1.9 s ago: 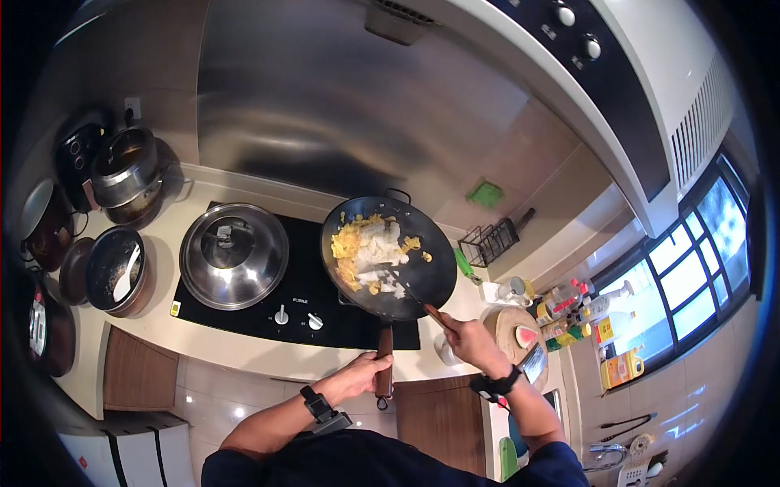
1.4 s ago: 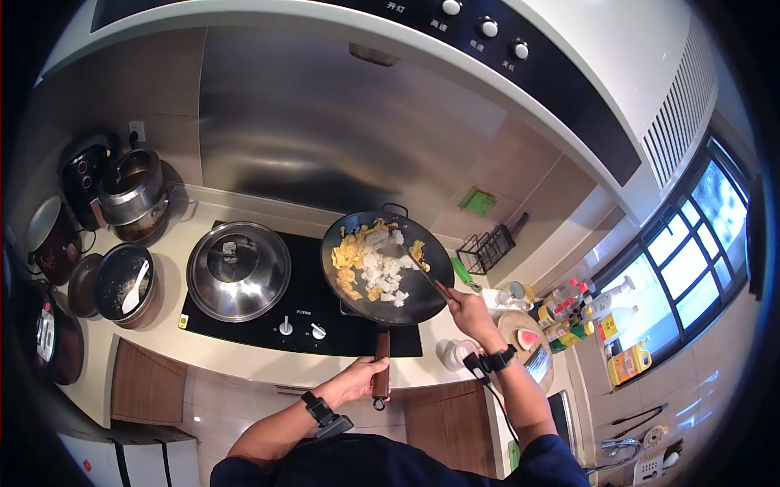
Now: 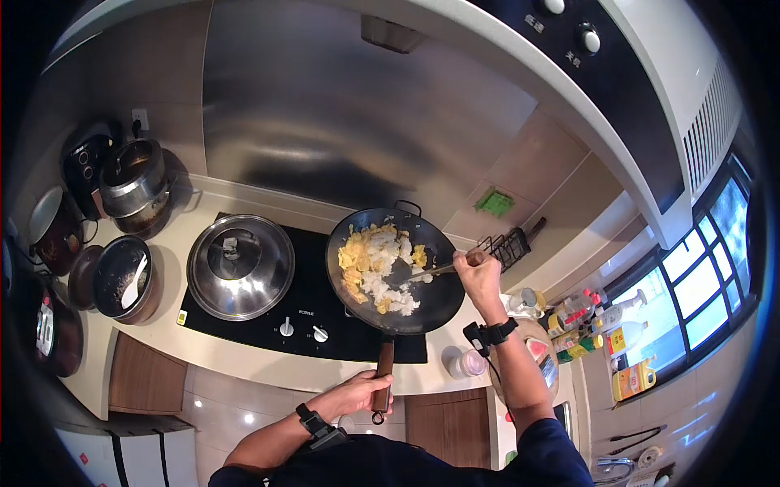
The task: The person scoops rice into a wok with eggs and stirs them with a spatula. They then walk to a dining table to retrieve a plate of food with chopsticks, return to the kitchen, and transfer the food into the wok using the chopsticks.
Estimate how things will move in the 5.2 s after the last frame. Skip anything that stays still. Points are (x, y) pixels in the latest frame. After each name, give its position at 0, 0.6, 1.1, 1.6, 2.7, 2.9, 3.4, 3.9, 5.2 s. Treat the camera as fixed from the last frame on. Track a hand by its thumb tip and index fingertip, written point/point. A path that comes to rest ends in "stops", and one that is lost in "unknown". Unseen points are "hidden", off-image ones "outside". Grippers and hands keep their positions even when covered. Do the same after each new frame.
metal spatula with wooden handle: (436, 270) (465, 260) (432, 262) (467, 306) (430, 275) (450, 275) (453, 251) (437, 258) (411, 267)
right hand: (462, 252)/(467, 258) (474, 248)/(476, 247) (465, 277)/(459, 269) (507, 349)/(500, 341) (452, 270)/(450, 273) (471, 264)/(469, 266) (468, 261)/(470, 254) (442, 261)/(442, 256) (433, 295)/(432, 288)

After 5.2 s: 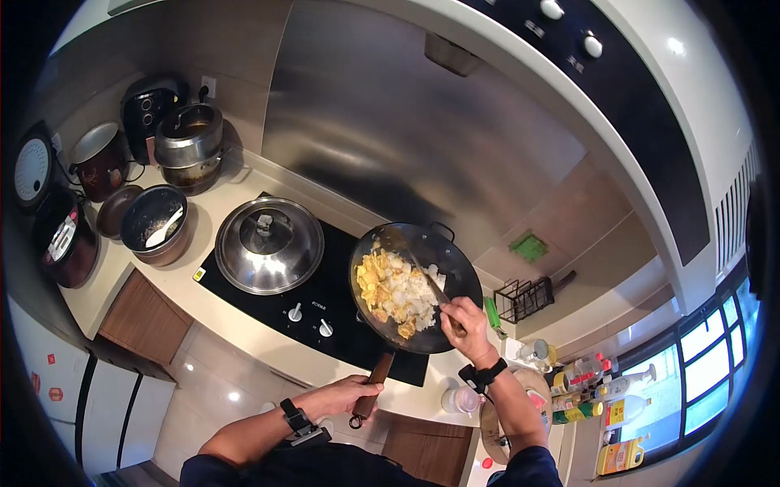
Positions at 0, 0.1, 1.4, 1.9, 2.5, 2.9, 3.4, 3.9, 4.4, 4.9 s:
metal spatula with wooden handle: (430, 284) (422, 300) (477, 294) (468, 293) (451, 327) (447, 328) (440, 323) (447, 309) (437, 306) (467, 304)
left hand: (382, 388)/(378, 393) (381, 388)/(377, 393) (396, 392)/(394, 398) (393, 393)/(390, 400) (335, 330)/(323, 337) (332, 325)/(325, 333) (331, 330)/(326, 338) (329, 328)/(328, 336) (331, 334)/(333, 338) (329, 322)/(324, 336)
right hand: (445, 316)/(445, 309) (447, 345)/(443, 336) (501, 279)/(494, 284) (500, 280)/(492, 281) (477, 328)/(474, 329) (472, 337)/(471, 336) (476, 329)/(473, 331) (485, 300)/(483, 304) (470, 293)/(468, 299) (514, 299)/(507, 302)

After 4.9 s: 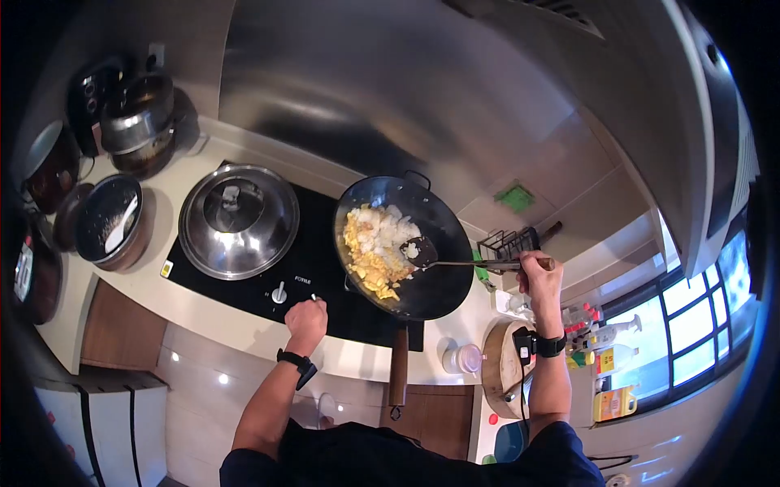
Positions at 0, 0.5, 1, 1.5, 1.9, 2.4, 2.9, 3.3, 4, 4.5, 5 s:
metal spatula with wooden handle: (475, 263) (489, 249) (473, 265) (488, 268) (495, 259) (448, 250) (506, 275) (463, 250) (464, 280) (471, 268) (484, 243)
left hand: (319, 299)/(316, 315) (398, 349)/(385, 357) (412, 379)/(403, 378) stops
right hand: (526, 254)/(517, 258) (512, 242)/(507, 247) (498, 252)/(495, 258) (513, 250)/(509, 252) (524, 218)/(526, 228) (506, 232)/(497, 247) (547, 237)/(545, 252) (487, 253)/(483, 251) (498, 272)/(493, 271) (505, 251)/(501, 257) (517, 229)/(512, 239)

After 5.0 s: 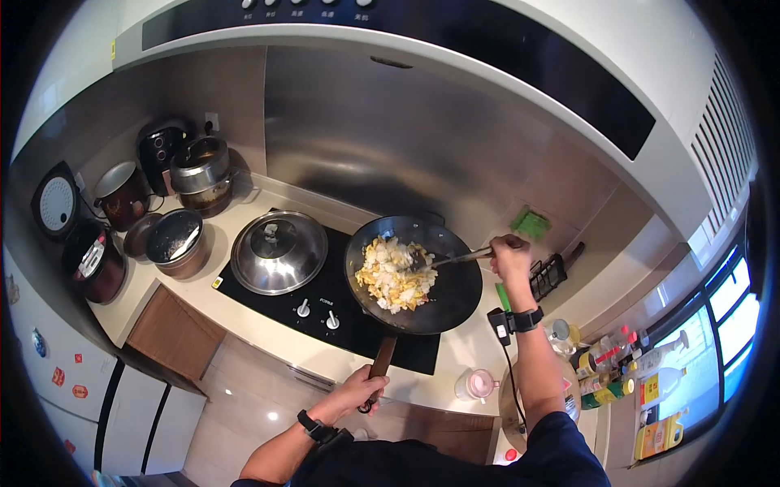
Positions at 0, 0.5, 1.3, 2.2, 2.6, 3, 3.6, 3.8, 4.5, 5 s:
metal spatula with wooden handle: (462, 257) (449, 284) (449, 280) (465, 269) (467, 284) (464, 285) (440, 271) (436, 280) (439, 310) (418, 309)
left hand: (389, 379)/(383, 381) (389, 379)/(383, 381) (389, 380)/(380, 382) (387, 379)/(379, 382) (395, 378)/(387, 382) (395, 379)/(388, 383) (395, 380)/(386, 383) (393, 379)/(384, 382) (317, 291)/(318, 293) (339, 255)/(341, 252)
right hand: (493, 240)/(491, 251) (481, 266)/(480, 275) (480, 266)/(480, 275) (487, 259)/(486, 263) (488, 265)/(487, 269) (489, 267)/(489, 274) (472, 262)/(469, 268) (470, 269)/(469, 274) (481, 332)/(482, 326) (448, 340)/(451, 341)

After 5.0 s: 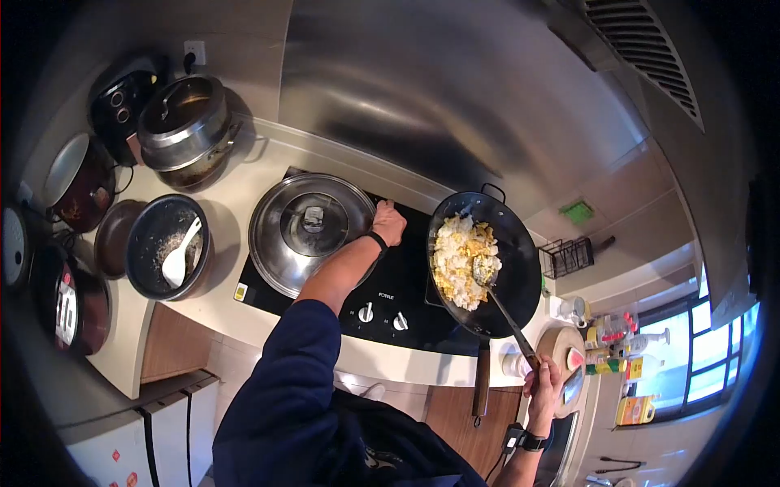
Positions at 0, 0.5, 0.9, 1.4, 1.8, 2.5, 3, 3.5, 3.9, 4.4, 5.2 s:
metal spatula with wooden handle: (511, 321) (504, 325) (515, 323) (523, 317) (537, 326) (562, 308) (568, 273) (551, 265) (546, 270) (541, 316) (560, 312)
left hand: (393, 235)/(393, 229) (398, 220)/(399, 214) (461, 195)/(461, 185) (330, 215)/(325, 207) (306, 213)/(304, 207) (395, 297)/(388, 288) (484, 381)/(482, 386) (485, 382)/(481, 388) (476, 380)/(471, 387) (476, 379)/(471, 387) (488, 382)/(483, 387)
right hand: (546, 361)/(541, 355) (531, 366)/(527, 358) (540, 361)/(539, 351) (554, 340)/(548, 332) (571, 335)/(565, 333) (595, 296)/(590, 299) (582, 278)/(581, 272) (564, 279)/(564, 272) (558, 289)/(559, 282) (558, 336)/(556, 337) (582, 297)/(576, 297)

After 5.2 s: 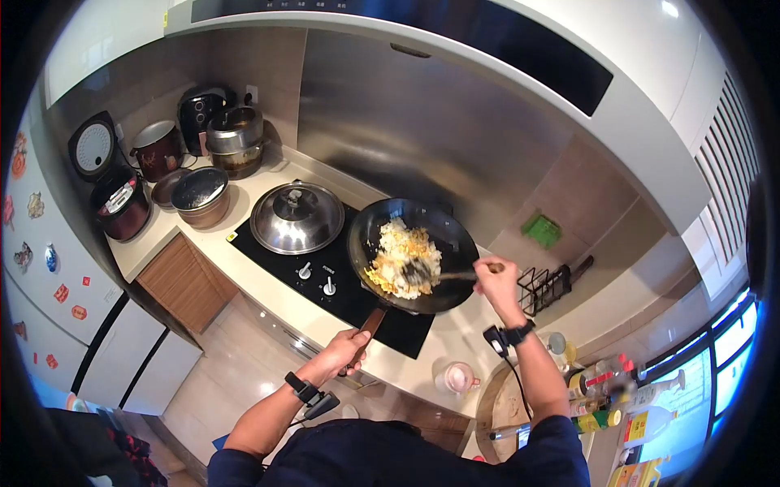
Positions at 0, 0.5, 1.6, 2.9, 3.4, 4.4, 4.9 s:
metal spatula with wooden handle: (456, 275) (438, 269) (451, 258) (449, 258) (459, 251) (451, 256) (431, 290)
right hand: (483, 261)/(478, 263) (467, 253)/(463, 257) (484, 236)/(481, 245) (476, 238)/(471, 245) (478, 234)/(473, 238) (468, 252)/(467, 252) (455, 292)/(456, 286)

